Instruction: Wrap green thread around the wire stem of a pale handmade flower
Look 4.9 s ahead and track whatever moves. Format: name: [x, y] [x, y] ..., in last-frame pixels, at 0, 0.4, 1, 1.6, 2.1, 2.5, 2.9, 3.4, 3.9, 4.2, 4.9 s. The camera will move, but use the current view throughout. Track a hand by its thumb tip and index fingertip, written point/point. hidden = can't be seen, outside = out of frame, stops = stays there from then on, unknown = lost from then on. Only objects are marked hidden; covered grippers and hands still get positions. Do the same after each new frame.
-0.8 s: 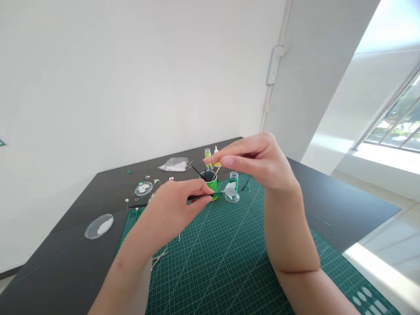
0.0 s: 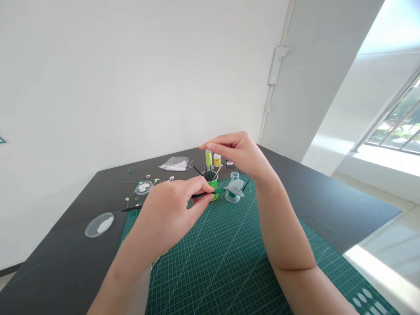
pale blue handmade flower on a black stem: [218, 191] [218, 187] [199, 161] [193, 154] [190, 151] [190, 153] [218, 182] [224, 196] [215, 181] [220, 186] [198, 158]
thin green thread strand: [205, 162] [205, 164] [208, 165] [198, 152] [193, 153] [195, 162] [215, 164] [211, 163] [208, 160] [213, 156] [204, 157]
left hand: [207, 193]/[210, 199] [206, 190]/[210, 195] [196, 167]/[200, 163] [191, 162]/[195, 159] [189, 161]/[191, 152] [188, 162]/[185, 164] [207, 188]/[207, 194] [209, 198]/[211, 206] [202, 185]/[205, 197] [204, 188]/[206, 199] [188, 168]/[192, 162]
right hand: [203, 145]/[198, 150] [203, 150]/[198, 154] [209, 164]/[212, 173] [207, 151]/[195, 157] [187, 153]/[189, 158] [200, 166]/[197, 175] [220, 155]/[215, 155] [208, 148]/[206, 149] [206, 150]/[204, 153] [215, 139]/[210, 140] [204, 159]/[203, 162]

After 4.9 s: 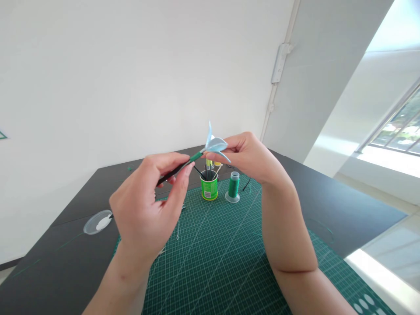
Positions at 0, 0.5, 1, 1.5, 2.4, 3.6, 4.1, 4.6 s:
pale blue handmade flower on a black stem: [196, 157] [182, 148] [191, 151] [184, 147] [223, 257] [218, 261] stops
thin green thread strand: [203, 156] [204, 146] [194, 159] [187, 151] [208, 238] [208, 230] [209, 228] [207, 232]
left hand: [185, 167]/[189, 161] [180, 156]/[184, 152] [192, 159]/[195, 154] [186, 155]/[185, 149] [219, 261]/[220, 259] [214, 267]/[215, 267] [215, 264]/[218, 264] [214, 263]/[215, 265]
right hand: [202, 157]/[201, 161] [212, 146]/[211, 131] [186, 162]/[173, 141] [181, 149]/[184, 151] [205, 225]/[201, 230] [205, 217]/[202, 218] [208, 216]/[203, 215] [204, 220]/[201, 221]

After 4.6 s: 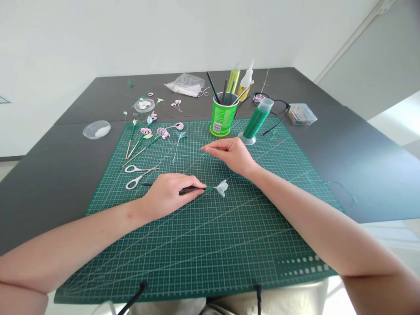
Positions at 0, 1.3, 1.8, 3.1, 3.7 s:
pale blue handmade flower on a black stem: [207, 188] [197, 167] [194, 162] [195, 159] [196, 158]
thin green thread strand: [203, 162] [203, 159] [207, 149] [196, 160] [197, 159]
left hand: [203, 189]/[204, 191] [195, 172]/[193, 168] [190, 168]/[192, 166] [199, 163]/[195, 161] [200, 165]/[192, 159]
right hand: [203, 149]/[200, 151] [207, 155]/[205, 157] [209, 142]/[215, 149] [191, 161]/[197, 170] [189, 158]/[200, 163]

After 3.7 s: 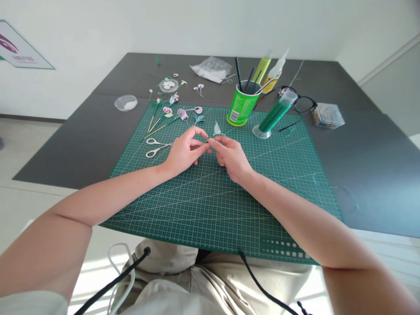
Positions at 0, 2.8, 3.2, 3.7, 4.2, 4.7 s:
pale blue handmade flower on a black stem: [209, 139] [209, 143] [212, 137] [215, 134] [216, 144] [216, 153]
thin green thread strand: [210, 140] [212, 138] [215, 135] [217, 135] [223, 133] [221, 144]
left hand: [211, 146]/[205, 140] [139, 122]/[152, 149] [219, 123]/[217, 142] [218, 135]/[211, 148] [215, 145]/[215, 157] [214, 152]/[214, 162]
right hand: [203, 137]/[212, 145] [210, 134]/[217, 141] [211, 132]/[217, 140] [216, 133]/[214, 141] [230, 124]/[223, 133] [218, 144]/[216, 149]

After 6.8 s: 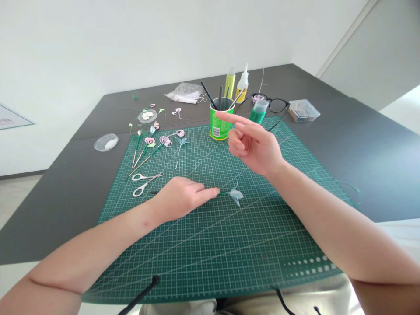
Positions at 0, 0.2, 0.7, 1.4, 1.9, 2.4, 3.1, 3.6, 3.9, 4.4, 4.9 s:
pale blue handmade flower on a black stem: [220, 193] [222, 196] [215, 178] [209, 172] [209, 169] [207, 163] [185, 147] [188, 148] [198, 156] [188, 149] [196, 156]
thin green thread strand: [219, 144] [232, 136] [226, 146] [214, 156] [226, 142] [222, 140] [217, 145] [225, 144] [204, 158] [217, 143] [201, 160]
left hand: [208, 192]/[214, 192] [211, 197]/[216, 196] [211, 183]/[214, 184] [208, 176]/[209, 176] [207, 175]/[208, 175] [206, 169]/[207, 169] [185, 153]/[187, 151] [189, 155]/[190, 154] [200, 161]/[200, 159] [189, 155]/[190, 152] [198, 160]/[197, 159]
right hand: [232, 125]/[213, 117] [250, 106]/[232, 102] [232, 130]/[233, 139] [235, 122]/[231, 161] [235, 130]/[236, 137] [235, 128]/[227, 130] [233, 145]/[246, 150] [241, 137]/[243, 146] [208, 159]/[199, 159] [231, 142]/[246, 149] [206, 158]/[196, 157]

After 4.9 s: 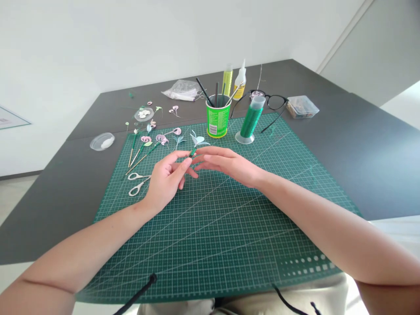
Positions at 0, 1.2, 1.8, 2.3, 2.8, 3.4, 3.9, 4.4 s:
pale blue handmade flower on a black stem: [192, 154] [206, 173] [210, 180] [212, 179] [211, 179] [210, 178] stops
thin green thread strand: [197, 158] [204, 162] stops
left hand: [194, 158]/[193, 157] [201, 174]/[198, 190] [205, 181]/[208, 179] [206, 182]/[208, 181] [205, 181]/[208, 179] [204, 179]/[205, 181] stops
right hand: [201, 156]/[192, 155] [206, 155]/[205, 159] [205, 153]/[203, 155] [205, 151]/[203, 151] [203, 154]/[203, 155] stops

